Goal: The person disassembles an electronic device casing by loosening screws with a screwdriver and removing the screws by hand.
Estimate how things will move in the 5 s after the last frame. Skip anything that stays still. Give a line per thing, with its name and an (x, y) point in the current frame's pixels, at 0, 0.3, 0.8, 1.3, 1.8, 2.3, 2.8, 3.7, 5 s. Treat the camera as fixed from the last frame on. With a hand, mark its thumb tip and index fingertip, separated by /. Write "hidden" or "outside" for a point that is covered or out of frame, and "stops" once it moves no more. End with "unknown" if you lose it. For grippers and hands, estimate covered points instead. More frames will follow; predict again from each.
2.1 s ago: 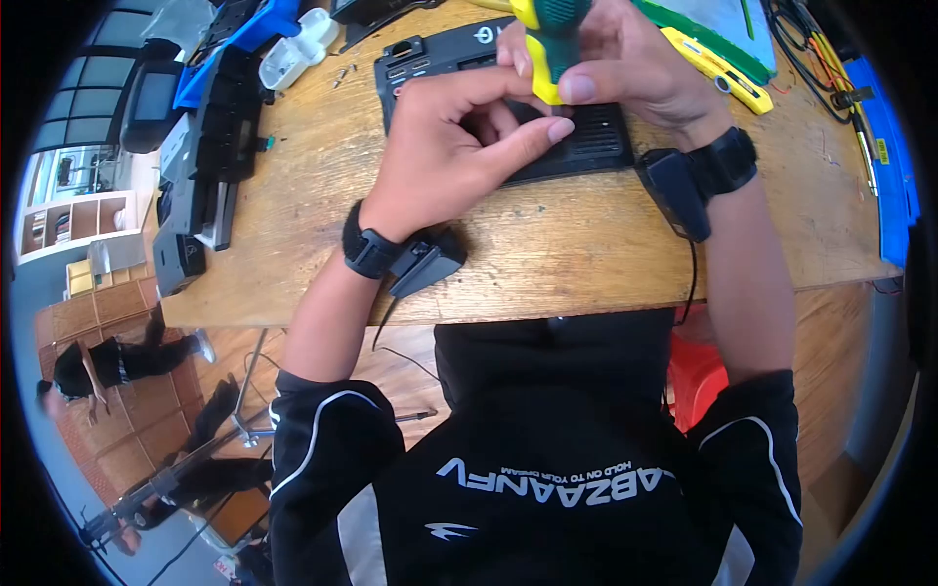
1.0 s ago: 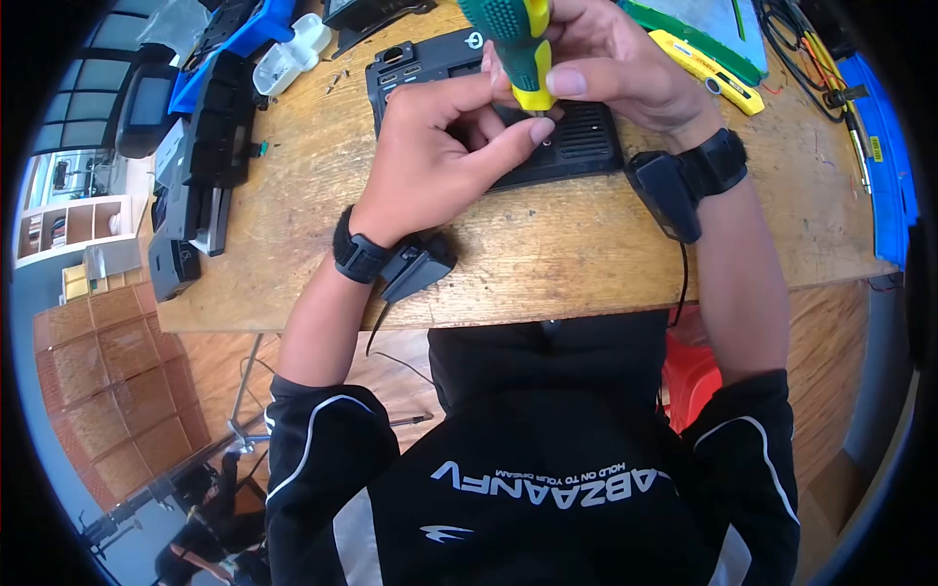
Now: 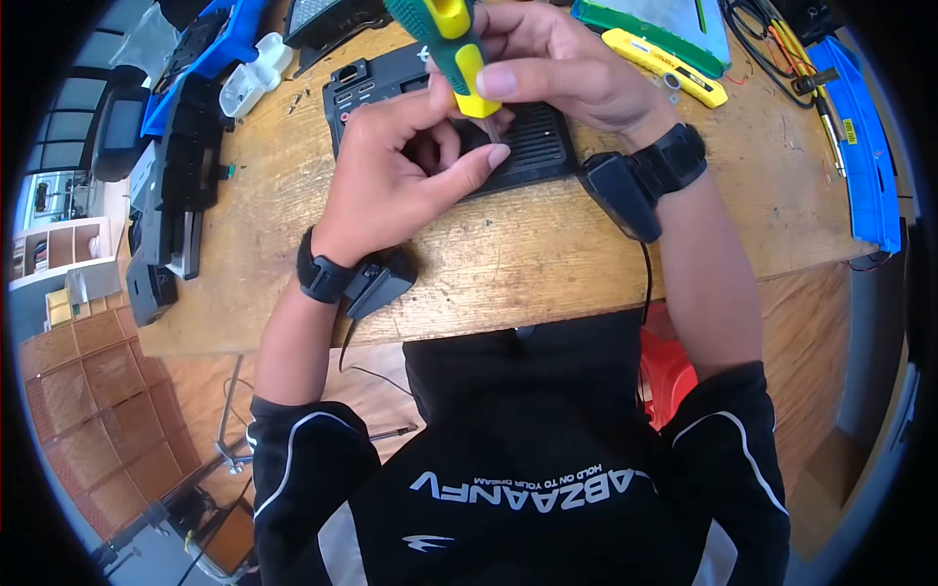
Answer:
green and yellow screwdriver: (463, 66) (493, 60) (521, 18) (522, 9) (523, 5) (517, 6) (516, 7) (513, 8) (345, 28)
small silver screw: (497, 152) (497, 152) hidden hidden hidden hidden hidden (381, 100) (384, 97)
left hand: (496, 156)/(486, 135) (488, 161)/(494, 130) (499, 160)/(486, 144) (400, 71)/(409, 71) (311, 59)/(320, 46) (381, 93)/(376, 80) (380, 107)/(373, 91) (377, 109)/(383, 80) (374, 82)/(365, 76)
right hand: (470, 80)/(424, 50) (482, 31)/(424, 26) outside outside outside outside outside outside outside

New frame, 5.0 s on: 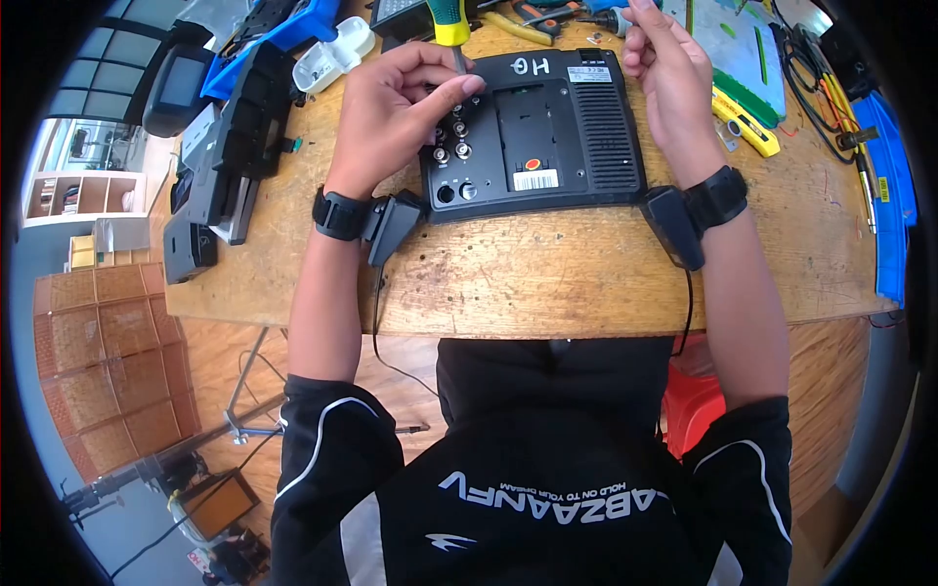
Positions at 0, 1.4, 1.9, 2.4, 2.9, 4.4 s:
green and yellow screwdriver: (450, 26) (442, 39) (447, 41) (439, 36) (428, 39) (440, 43)
left hand: (472, 84)/(461, 76) (472, 87)/(463, 59) (470, 90)/(456, 63) (473, 79)/(453, 40) (467, 87)/(454, 33) (470, 76)/(453, 48)

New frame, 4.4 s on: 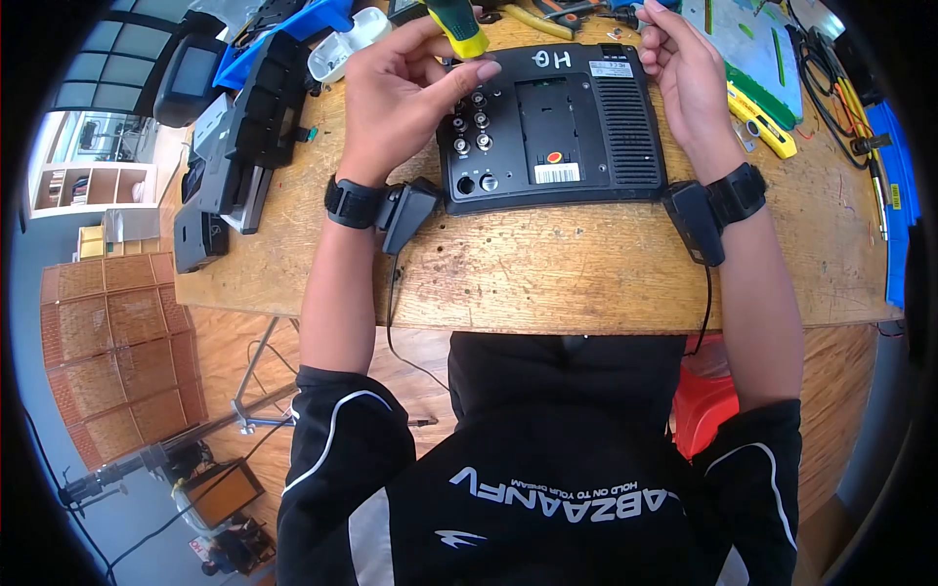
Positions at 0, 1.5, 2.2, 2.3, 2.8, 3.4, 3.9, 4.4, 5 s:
green and yellow screwdriver: (462, 32) (658, 16) (645, 22) (643, 22) (575, 26) (601, 34) (623, 41) (627, 76) (612, 72)
small silver screw: hidden (393, 76) hidden hidden hidden (594, 164) stops
left hand: (492, 66)/(475, 38) (383, 81)/(375, 82) (454, 68)/(456, 62) (497, 89)/(506, 75) (587, 171)/(593, 153) (591, 176)/(587, 156) (580, 168)/(585, 151) (574, 139)/(584, 136) (575, 143)/(582, 137)
right hand: (656, 9)/(644, 17) outside/(642, 22) outside/(625, 40) stops

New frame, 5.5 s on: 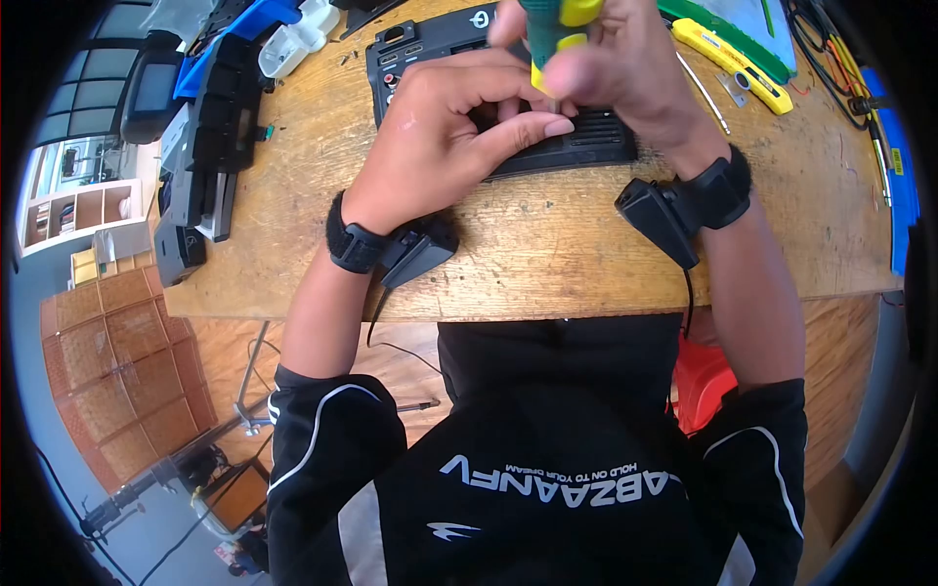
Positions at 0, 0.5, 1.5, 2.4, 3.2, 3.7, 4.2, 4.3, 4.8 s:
green and yellow screwdriver: (555, 41) (556, 48) (548, 42) (552, 47) (553, 50) (551, 52) (543, 50) (540, 45) (621, 10)
left hand: (556, 127)/(551, 103) (550, 126)/(541, 108) (555, 124)/(554, 99) (561, 128)/(551, 99) (557, 130)/(547, 95) (552, 129)/(547, 95) (549, 126)/(548, 98) (550, 125)/(545, 99) (293, 30)/(313, 36)
right hand: (540, 83)/(485, 24) (583, 42)/outside (555, 11)/(447, 10) outside outside/(481, 16) (568, 39)/(465, 11) (556, 47)/(464, 21) (544, 55)/(470, 28) outside

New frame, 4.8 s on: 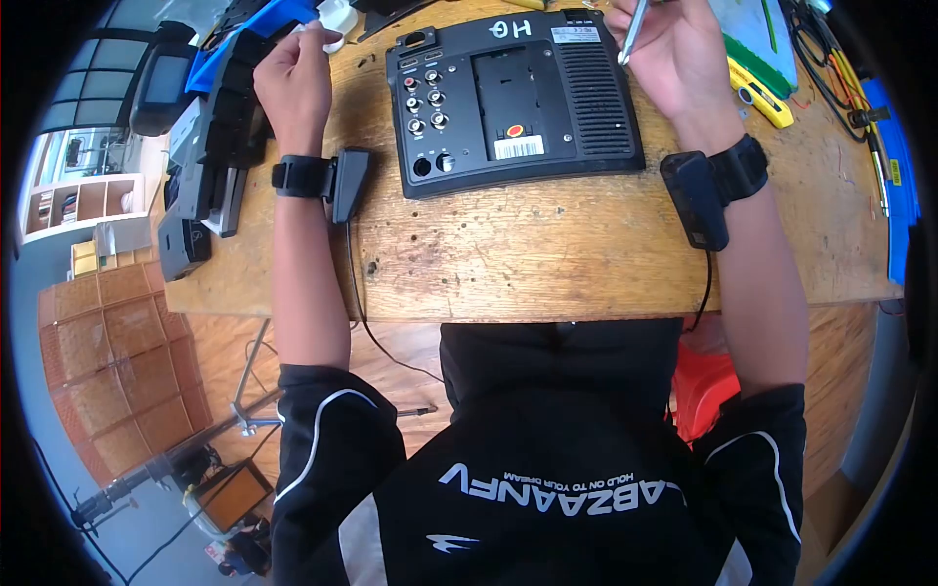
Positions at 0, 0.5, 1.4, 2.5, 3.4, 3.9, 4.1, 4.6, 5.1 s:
green and yellow screwdriver: (635, 26) (632, 24) (622, 29) (603, 36) (562, 40) (500, 72) (487, 63) (486, 71) (470, 79)
small silver screw: hidden (368, 57) (416, 44) (493, 150) (494, 148) (482, 149) stops
left hand: (315, 29)/(332, 36) (358, 62)/(356, 55) (396, 54)/(403, 51) (479, 160)/(483, 142) (474, 150)/(482, 138) (475, 126)/(479, 103) (474, 109)/(469, 94) (473, 120)/(468, 96) (465, 128)/(459, 101)
right hand: outside outside outside outside outside (487, 82)/(468, 30) (500, 55)/(477, 4) (502, 59)/(484, 24) (502, 71)/(476, 16)

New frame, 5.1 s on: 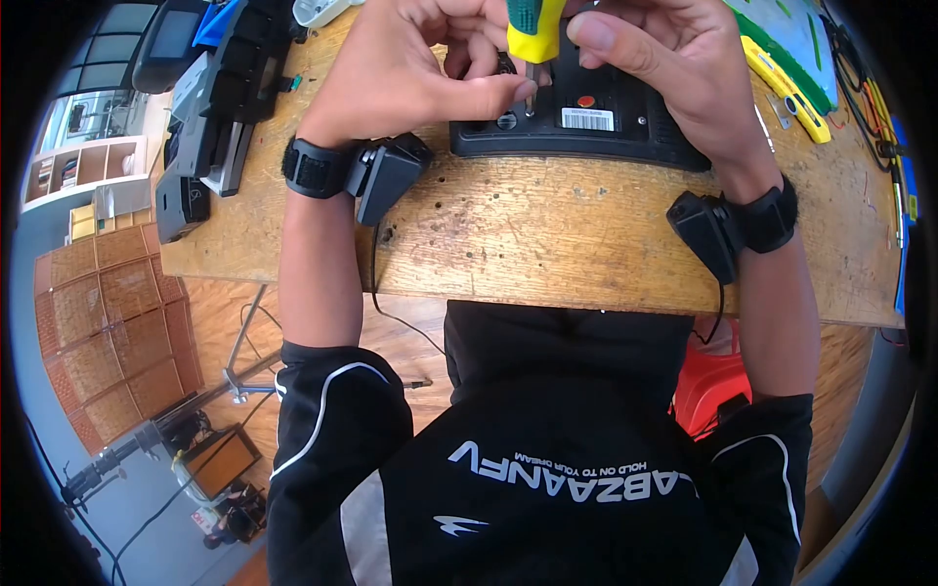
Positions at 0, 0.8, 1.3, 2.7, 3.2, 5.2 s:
green and yellow screwdriver: (533, 35) (502, 38) (499, 31) (505, 49) stops
left hand: (519, 88)/(516, 58) (518, 101)/(512, 22) (522, 90)/(538, 35) (506, 84)/(525, 21) (510, 90)/(524, 17) (512, 93)/(525, 29)
right hand: (576, 31)/outside (568, 30)/outside (573, 27)/outside (574, 12)/outside (584, 15)/outside unknown

